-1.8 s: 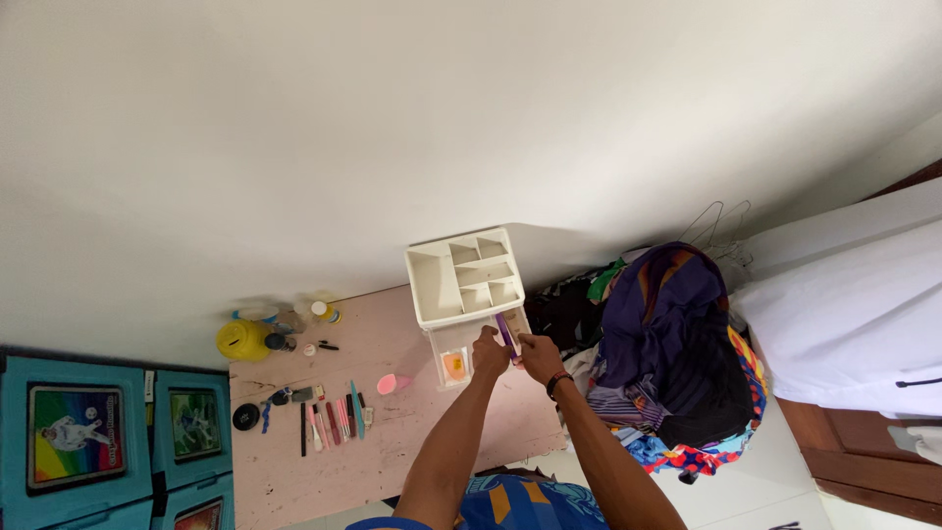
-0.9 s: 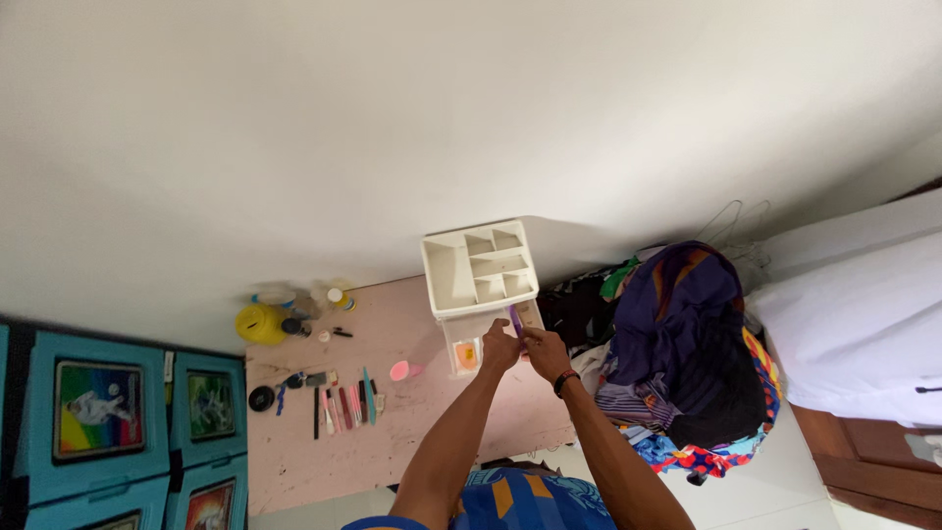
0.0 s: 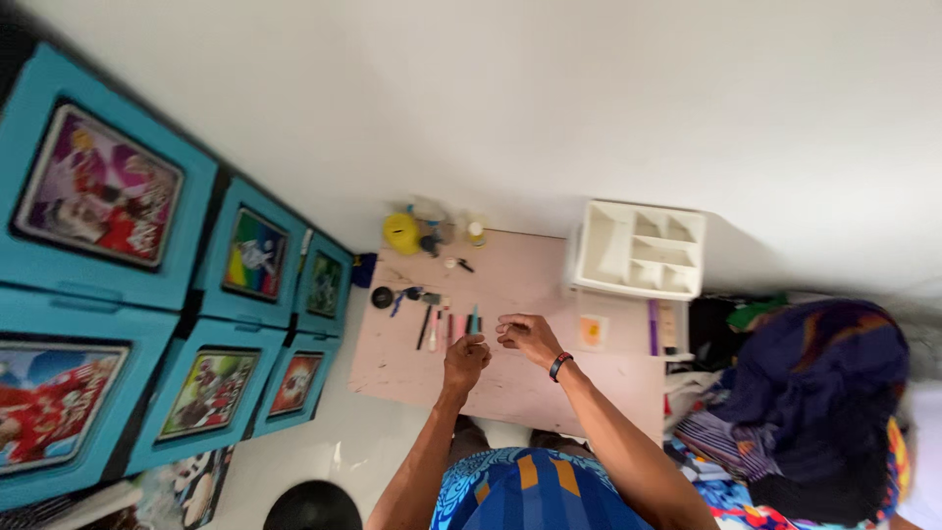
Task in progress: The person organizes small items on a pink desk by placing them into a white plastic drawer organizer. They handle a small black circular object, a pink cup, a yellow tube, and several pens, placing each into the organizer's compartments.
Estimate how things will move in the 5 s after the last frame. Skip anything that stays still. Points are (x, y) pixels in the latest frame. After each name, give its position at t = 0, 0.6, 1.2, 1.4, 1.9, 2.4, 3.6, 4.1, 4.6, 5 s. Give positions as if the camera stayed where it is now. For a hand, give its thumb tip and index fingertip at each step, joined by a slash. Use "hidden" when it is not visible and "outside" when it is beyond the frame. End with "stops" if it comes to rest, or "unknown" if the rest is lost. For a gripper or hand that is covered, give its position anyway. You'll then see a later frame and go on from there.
black makeup pen: (424, 327) (424, 326) (428, 327) (425, 327) (422, 333) (422, 316) (599, 294) (635, 327) stops
left hand: (483, 346)/(483, 340) (408, 342)/(410, 339) (411, 332)/(415, 325) (413, 328)/(421, 330) (414, 337)/(421, 336) (424, 331)/(424, 324) (605, 314)/(601, 306) (644, 344)/(635, 340) (650, 337)/(634, 325) (650, 341)/(633, 326)
right hand: (508, 328)/(500, 321) (428, 329)/(423, 330) (414, 332)/(419, 323) (419, 342)/(422, 325) (414, 342)/(415, 333) (418, 329)/(416, 321) (619, 312)/(607, 309) (648, 330)/(639, 334) stops

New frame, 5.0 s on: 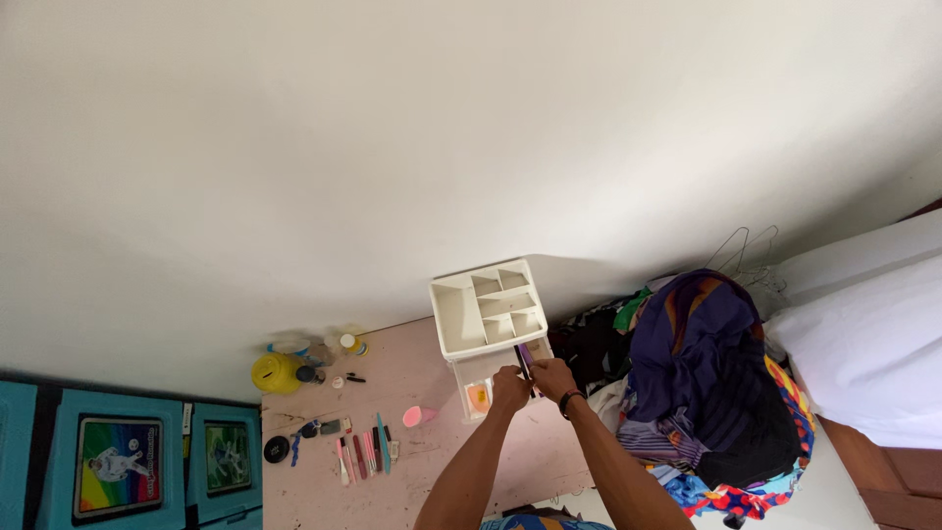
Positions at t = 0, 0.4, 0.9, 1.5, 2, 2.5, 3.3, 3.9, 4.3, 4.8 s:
left hand: (537, 378)/(520, 368) (529, 377)/(517, 356) (526, 374)/(517, 355) (522, 369)/(512, 355) (431, 406)/(429, 394) (333, 470)/(339, 460) (319, 463)/(323, 456) (337, 457)/(341, 448) (337, 453)/(347, 449) (335, 455)/(339, 446)
right hand: (533, 369)/(530, 374) (533, 366)/(532, 367) (532, 370)/(530, 372) (526, 364)/(524, 360) (443, 392)/(437, 390) (357, 444)/(354, 443) (332, 445)/(329, 442) (337, 452)/(338, 446) (345, 453)/(344, 444) (336, 460)/(335, 447)

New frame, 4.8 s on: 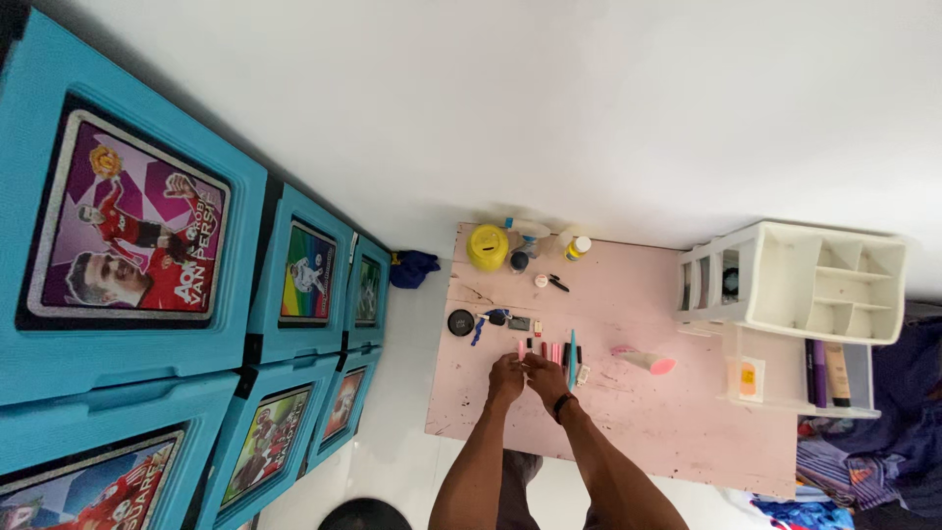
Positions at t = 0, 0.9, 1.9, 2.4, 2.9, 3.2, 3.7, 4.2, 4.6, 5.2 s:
pink and white makeup tool: (521, 356) (559, 356) (779, 382) (814, 394) (797, 391) (784, 383) (784, 385) (780, 383) (785, 380) (790, 381)
left hand: (520, 361)/(521, 351) (562, 360)/(559, 353) (787, 398)/(782, 386) (818, 394)/(802, 378) (812, 388)/(810, 379) (809, 383)/(794, 376) (793, 370)/(776, 366) (785, 373)/(770, 352) (785, 372)/(771, 349) (813, 372)/(800, 365)
right hand: (523, 367)/(519, 352) (575, 359)/(564, 350) (804, 389)/(782, 378) (837, 405)/(823, 378) (813, 394)/(808, 391) (801, 394)/(797, 384) (828, 397)/(823, 392) (825, 401)/(820, 403) (835, 403)/(828, 401) (849, 393)/(840, 389)

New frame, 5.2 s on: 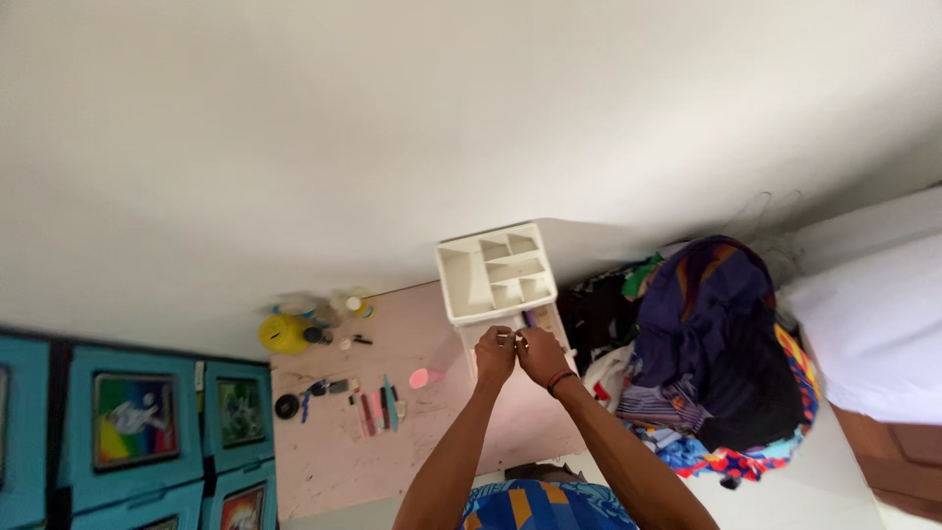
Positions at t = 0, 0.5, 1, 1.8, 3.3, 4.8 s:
pink eyebrow brush with black head: (356, 415) (356, 415) (356, 415) (344, 415) (331, 402) (518, 351)
left hand: (512, 335)/(508, 333) (407, 388)/(411, 383) (330, 434)/(337, 430) (340, 424)/(348, 419) (335, 410)/(334, 410) (523, 357)/(519, 361)
right hand: (518, 343)/(519, 342) (426, 388)/(422, 381) (361, 425)/(357, 422) (344, 418)/(346, 417) (332, 411)/(330, 406) (524, 357)/(521, 354)

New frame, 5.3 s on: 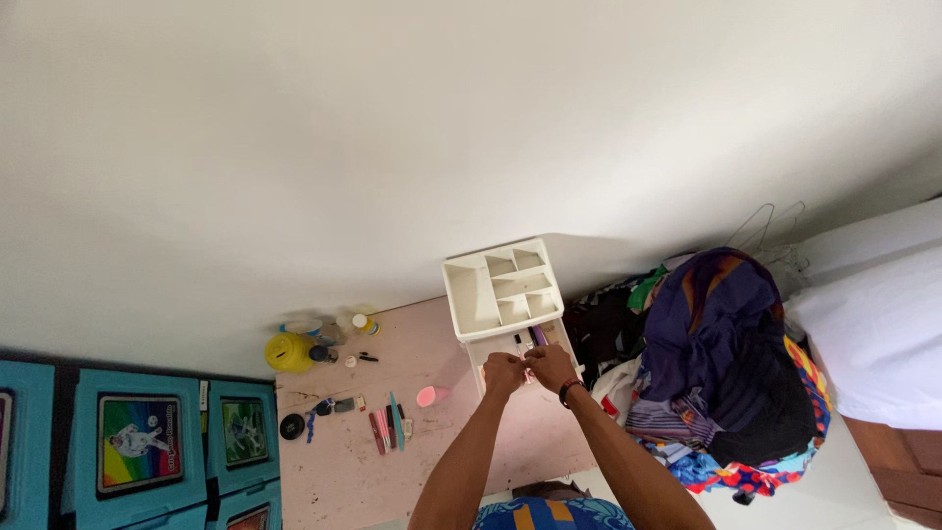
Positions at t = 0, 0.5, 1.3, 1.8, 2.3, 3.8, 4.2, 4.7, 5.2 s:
dark red lip pencil: (377, 433) (377, 433) (377, 433) (377, 433) (377, 433) (372, 430) (373, 429) (366, 426) (359, 413)
left hand: (527, 362)/(524, 367) (526, 360)/(520, 362) (528, 362)/(519, 360) (518, 361)/(518, 362) (403, 416)/(409, 412) (363, 438)/(371, 433) (370, 438)/(376, 433) (364, 434)/(360, 428) (361, 428)/(357, 414)
right hand: (526, 359)/(527, 357) (532, 358)/(530, 355) (534, 360)/(531, 357) (523, 353)/(521, 349) (442, 385)/(438, 382) (374, 442)/(369, 429) (376, 445)/(373, 428) (368, 440)/(368, 426) (367, 426)/(368, 409)

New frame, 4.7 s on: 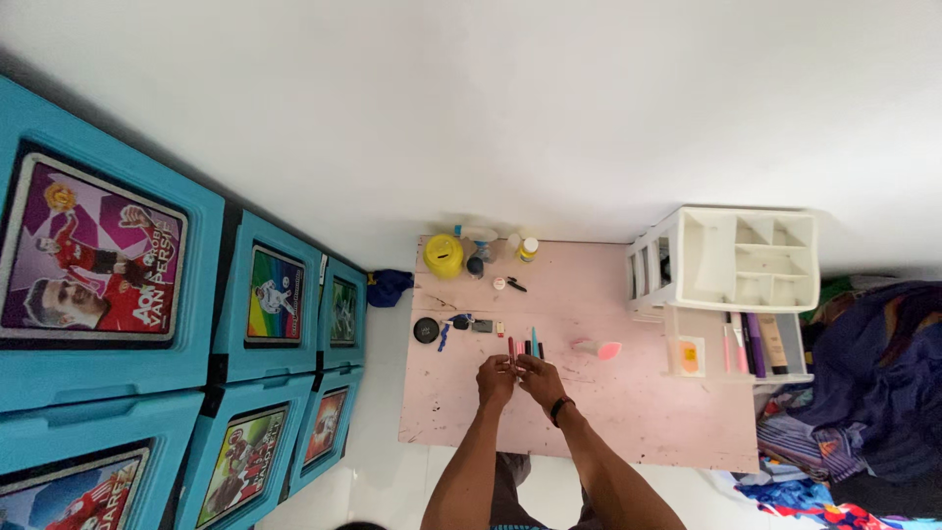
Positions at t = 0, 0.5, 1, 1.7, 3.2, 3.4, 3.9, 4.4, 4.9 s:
dark red lip pencil: (512, 355) (530, 342) (585, 329) (723, 355) (716, 339) stops
left hand: (515, 364)/(508, 355) (533, 359)/(526, 342) (592, 348)/(583, 329) (727, 373)/(717, 355) (721, 364)/(706, 348) (722, 362)/(708, 351) (725, 351)/(717, 338) (614, 354)/(607, 336) (515, 367)/(512, 356)
right hand: (519, 370)/(516, 355) (542, 359)/(538, 341) (609, 346)/(596, 329) (747, 366)/(729, 356) (728, 349)/(718, 350) (725, 350)/(716, 349) (736, 343)/(727, 333) (649, 346)/(638, 334) (550, 352)/(542, 349)

